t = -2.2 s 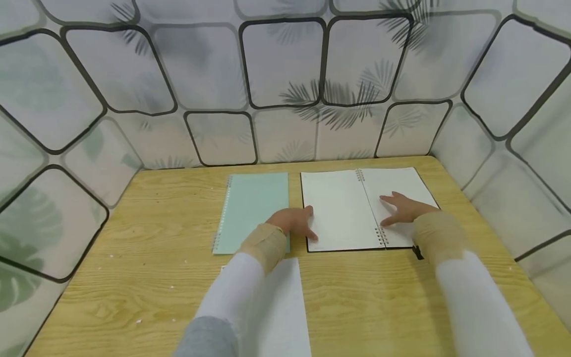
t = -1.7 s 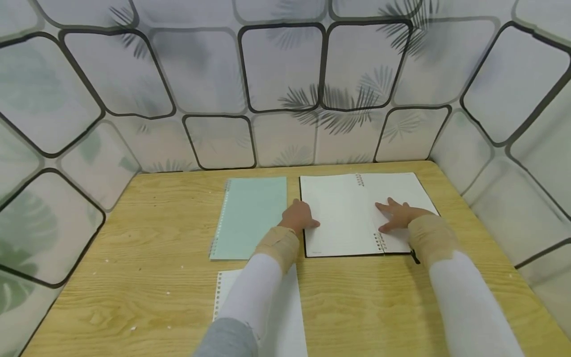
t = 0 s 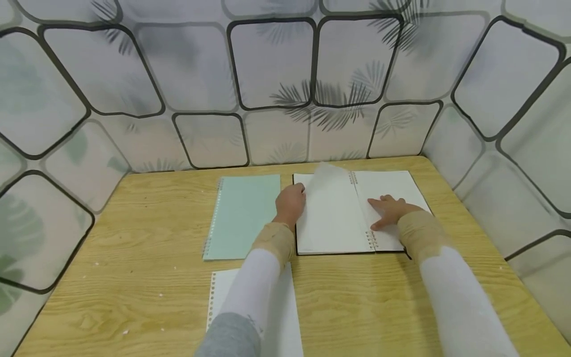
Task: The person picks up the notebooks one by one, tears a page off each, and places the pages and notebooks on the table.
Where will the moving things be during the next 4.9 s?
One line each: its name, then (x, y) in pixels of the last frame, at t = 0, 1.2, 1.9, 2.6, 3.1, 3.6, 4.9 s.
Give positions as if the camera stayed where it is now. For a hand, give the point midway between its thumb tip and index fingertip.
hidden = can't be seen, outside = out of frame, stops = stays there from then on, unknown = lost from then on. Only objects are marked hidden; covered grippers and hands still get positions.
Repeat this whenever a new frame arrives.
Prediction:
left hand: (304, 194) (308, 200) (317, 216) (318, 220) (320, 224) (313, 218) (287, 209)

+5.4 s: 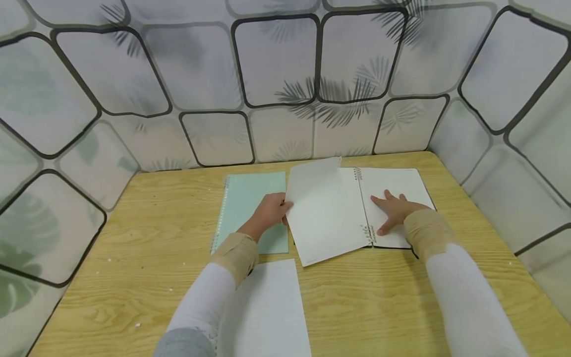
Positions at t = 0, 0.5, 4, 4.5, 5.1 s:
white page with holes near the corners: (325, 210) (316, 228) (359, 310) stops
left hand: (289, 207) (283, 221) (303, 228) (303, 227) (302, 223)

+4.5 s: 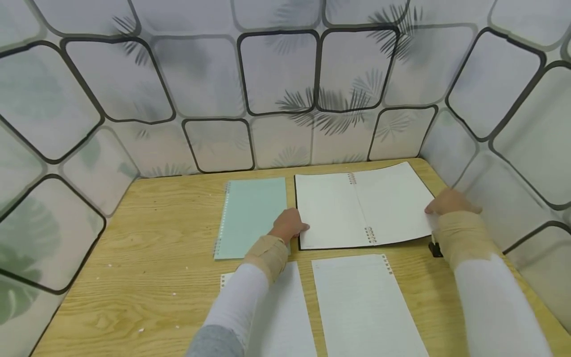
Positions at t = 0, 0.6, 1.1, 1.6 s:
black spiral notebook: (361, 208) (362, 206) (346, 206) hidden
left hand: (304, 230) (302, 226) (297, 219) unknown
right hand: (438, 202) (429, 187) (357, 182) unknown

